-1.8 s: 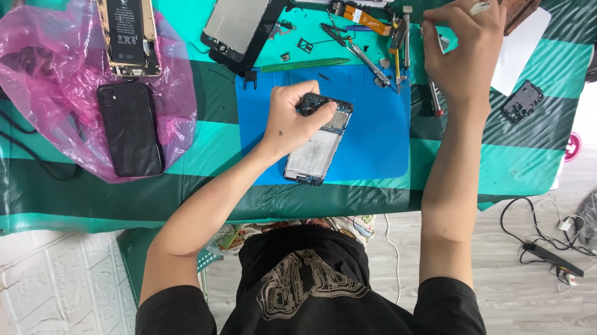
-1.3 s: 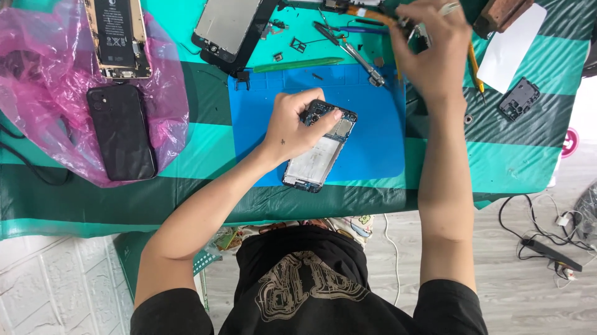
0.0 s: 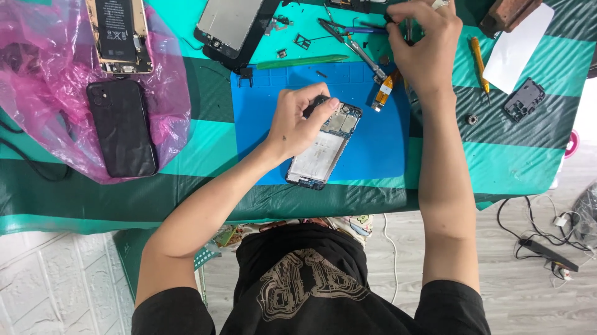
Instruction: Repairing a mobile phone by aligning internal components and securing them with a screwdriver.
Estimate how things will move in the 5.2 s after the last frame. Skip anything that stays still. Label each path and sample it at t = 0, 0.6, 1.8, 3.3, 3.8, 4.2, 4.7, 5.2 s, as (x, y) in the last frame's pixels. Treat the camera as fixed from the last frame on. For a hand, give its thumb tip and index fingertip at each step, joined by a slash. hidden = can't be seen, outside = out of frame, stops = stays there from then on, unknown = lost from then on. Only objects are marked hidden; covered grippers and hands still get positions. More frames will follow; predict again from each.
opened phone chassis with circuit board: (325, 145) (323, 144) (341, 123) (308, 38) (300, 25) (307, 25) (306, 25) (312, 26)
black speaker module: (353, 5) (353, 5) (374, 10) (391, 34) (353, 68) (347, 69) (353, 64) (405, 39)
left hand: (337, 101)/(323, 120) (342, 103)/(327, 120) (333, 122)/(341, 59) (298, 64)/(288, 40) (295, 63)/(269, 20) (324, 85)/(270, 17) (302, 72)/(265, 17) (310, 76)/(272, 17)
right hand: (392, 16)/(392, 13) (379, 22)/(371, 15) (378, 15)/(385, 6) (404, 28)/(403, 15) (371, 57)/(371, 52) (366, 67)/(364, 59) (375, 57)/(374, 55) (411, 37)/(409, 33)

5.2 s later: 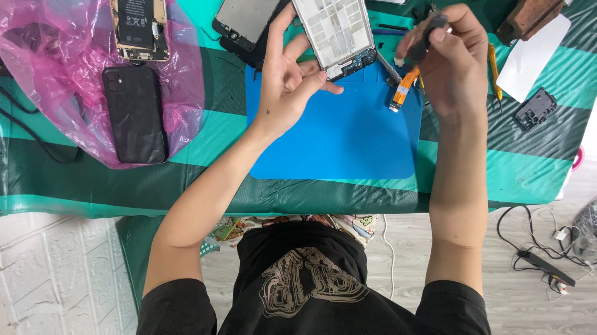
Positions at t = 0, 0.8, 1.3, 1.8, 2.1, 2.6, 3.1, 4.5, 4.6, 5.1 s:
opened phone chassis with circuit board: (334, 20) (339, 20) (336, 16) (335, 19) (337, 21) (340, 22) (337, 22) (336, 112) stops
black speaker module: (425, 39) (403, 40) (373, 76) (363, 69) (363, 68) (355, 65) (369, 76) (346, 68) (345, 70) (334, 68)
left hand: (327, 70)/(295, 8) (326, 66)/(300, 7) (338, 81)/(290, 11) (342, 84)/(290, 13) (344, 85)/(295, 16) (338, 78)/(299, 15) (324, 71)/(290, 12) (329, 72)/(336, 67) (329, 73)/(334, 70) (322, 65)/(322, 69)
right hand: (432, 37)/(430, 32) (407, 43)/(409, 28) (392, 72)/(395, 75) (385, 65)/(379, 57) (381, 68)/(388, 56) (370, 61)/(379, 49) (389, 81)/(399, 76) (367, 91)/(367, 91) (363, 91)/(366, 92) (394, 41)/(390, 52)

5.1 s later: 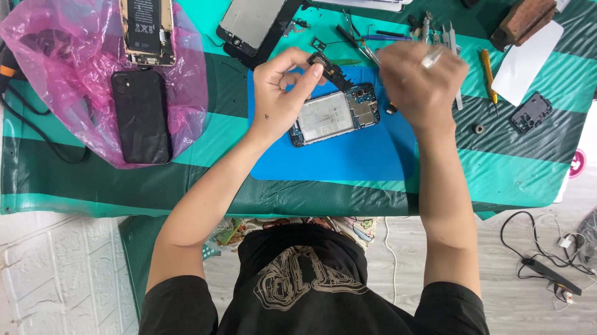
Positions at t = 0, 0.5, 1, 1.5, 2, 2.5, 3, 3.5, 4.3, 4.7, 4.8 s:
black speaker module: (331, 72) (333, 65) (325, 70) (320, 68) (328, 77) (340, 78) (339, 76) (337, 78) (347, 88) (336, 90) (336, 90)
silver precision screwdriver: (370, 56) (370, 56) (370, 56) (381, 59) (421, 23) (381, 43) (370, 43) (364, 45) (391, 34) (357, 29) (351, 27)
left hand: (319, 68)/(320, 72) (322, 63)/(323, 62) (317, 59)/(318, 63) (327, 71)/(324, 43) (337, 82)/(325, 44) (345, 92)/(340, 60) (344, 90)/(338, 61) (342, 88)/(337, 66) (352, 103)/(345, 70) (347, 104)/(335, 74) (347, 104)/(335, 74)
right hand: (389, 46)/(385, 57) (407, 34)/(411, 31) (425, 30)/(426, 28) (374, 65)/(388, 59) (416, 33)/(415, 33) (389, 52)/(398, 39) (393, 48)/(403, 37) (388, 50)/(398, 39) (425, 46)/(420, 41) (371, 84)/(391, 71) (371, 84)/(390, 76)

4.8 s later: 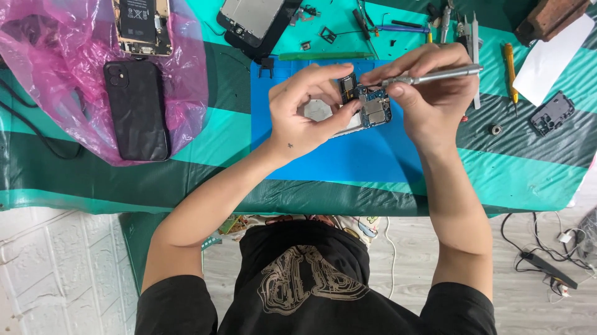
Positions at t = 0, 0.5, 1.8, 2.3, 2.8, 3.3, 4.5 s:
black speaker module: (348, 88) (348, 86) (355, 89) (356, 79) (352, 86) (349, 89) (341, 70)
silver precision screwdriver: (433, 76) (422, 94) (428, 109) (429, 70) (432, 78) (433, 79) (412, 58)
left hand: (359, 103)/(348, 72) (357, 99)/(345, 70) (355, 97)/(353, 82) (355, 93)/(355, 71) (354, 91)/(353, 80) (352, 90)/(352, 81) (345, 74)/(351, 62)
right hand: (389, 84)/(411, 76) (380, 94)/(410, 87) (394, 97)/(420, 99) (395, 73)/(415, 65) (400, 80)/(419, 70) (403, 79)/(419, 72) (384, 56)/(391, 41)

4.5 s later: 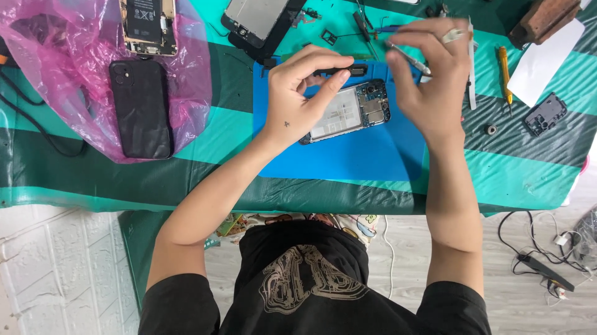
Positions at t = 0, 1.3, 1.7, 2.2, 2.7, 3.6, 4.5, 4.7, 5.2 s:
black speaker module: (341, 71) (346, 75) (343, 78) (352, 80) (354, 84) (340, 67) (343, 72) stops
silver precision screwdriver: (409, 60) (397, 50) (397, 50) (397, 50) (397, 50) (404, 51) (410, 91) (393, 108) (413, 65)
left hand: (345, 74)/(351, 63) (349, 81)/(348, 62) (336, 68)/(343, 65) (340, 77)/(347, 67) (336, 79)/(349, 71) (341, 72)/(335, 34) (355, 90)/(334, 51) (353, 89)/(333, 51) (356, 88)/(340, 47)
right hand: (382, 58)/(390, 44) (364, 83)/(363, 77) (359, 92)/(351, 90) (367, 81)/(360, 81) (369, 86)/(363, 82) (417, 56)/(424, 52) (388, 90)/(408, 86) (377, 104)/(393, 101) (396, 66)/(410, 59)

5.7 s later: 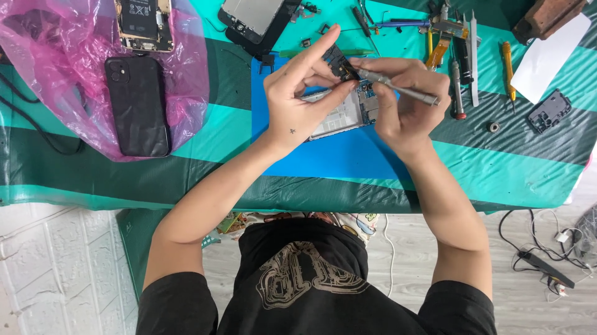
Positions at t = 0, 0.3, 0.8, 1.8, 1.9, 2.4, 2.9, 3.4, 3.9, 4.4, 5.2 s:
black speaker module: (340, 64) (340, 70) (345, 75) (343, 68) (346, 67) (348, 65) (342, 55) (339, 54) stops
silver precision screwdriver: (399, 87) (402, 53) (393, 53) (414, 77) (417, 67) (416, 51) (419, 65) (410, 67) (410, 53) (413, 60) (450, 62)
left hand: (352, 83)/(328, 40) (363, 93)/(338, 38) (360, 95)/(348, 45) (353, 82)/(344, 49) (355, 83)/(346, 46) (358, 84)/(350, 37) (353, 77)/(336, 31) (352, 77)/(335, 35) (351, 77)/(332, 25) (353, 78)/(335, 31) (354, 80)/(331, 37)
right hand: (380, 83)/(400, 78) (390, 55)/(396, 49) (388, 53)/(388, 50) (393, 79)/(412, 72) (397, 72)/(414, 62) (396, 55)/(410, 49) (398, 68)/(417, 60) (392, 69)/(410, 62) (394, 56)/(405, 49) (394, 63)/(411, 56) (428, 63)/(415, 62)

